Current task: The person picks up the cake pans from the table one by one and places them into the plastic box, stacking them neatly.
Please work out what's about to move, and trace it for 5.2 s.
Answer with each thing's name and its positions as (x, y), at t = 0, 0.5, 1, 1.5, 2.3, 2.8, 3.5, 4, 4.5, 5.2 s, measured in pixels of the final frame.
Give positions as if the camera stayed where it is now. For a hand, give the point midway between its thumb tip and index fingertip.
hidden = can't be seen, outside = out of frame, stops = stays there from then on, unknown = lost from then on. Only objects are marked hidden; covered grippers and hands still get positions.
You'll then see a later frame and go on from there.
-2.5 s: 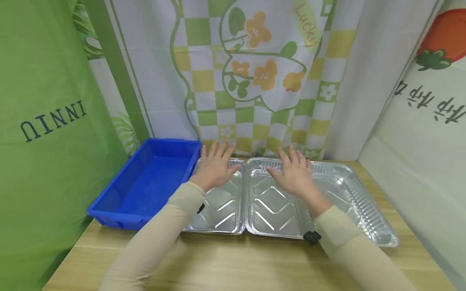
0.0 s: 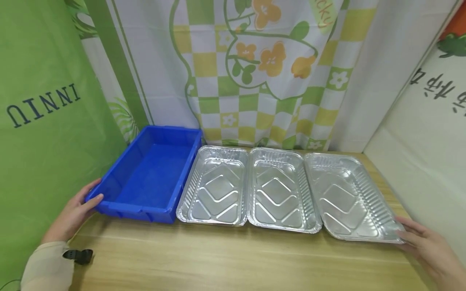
aluminum foil cake pan: (349, 198) (356, 189) (325, 172) (280, 167) (225, 154) (200, 153) (167, 153) (153, 153) (151, 161) (155, 170)
right hand: (396, 224) (403, 215) (372, 198) (325, 185) (268, 167) (240, 164) (200, 170) (184, 169) (175, 174) (179, 176)

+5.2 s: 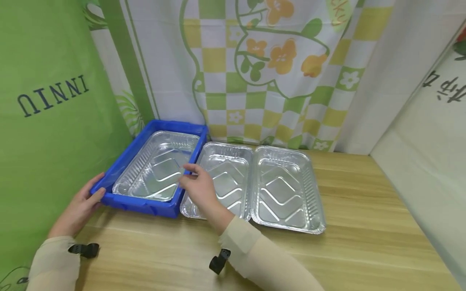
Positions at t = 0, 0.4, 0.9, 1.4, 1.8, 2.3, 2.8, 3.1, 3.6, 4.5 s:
right hand: (185, 173) (211, 171) (291, 171) (334, 196) (326, 211) (320, 213) (322, 212) stops

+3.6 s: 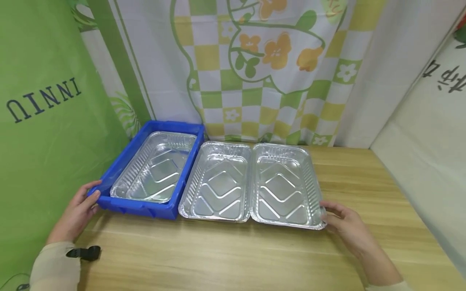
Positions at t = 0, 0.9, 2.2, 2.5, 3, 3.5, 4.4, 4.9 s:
aluminum foil cake pan: (285, 186) (285, 183) (275, 168) (270, 164) (257, 159) (245, 159) (219, 158) (197, 155)
right hand: (322, 208) (322, 207) (313, 195) (307, 191) (296, 186) (285, 184) (259, 180) (238, 175)

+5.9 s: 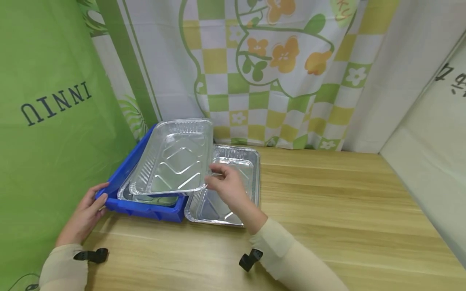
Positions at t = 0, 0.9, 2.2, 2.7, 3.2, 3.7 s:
aluminum foil cake pan: (176, 158) (160, 164) (163, 167) stops
aluminum foil cake pan: (225, 187) (225, 187) (225, 187) (225, 187) (225, 185) (217, 159)
right hand: (211, 173) (186, 178) (218, 177) (256, 172) (259, 186) (255, 163)

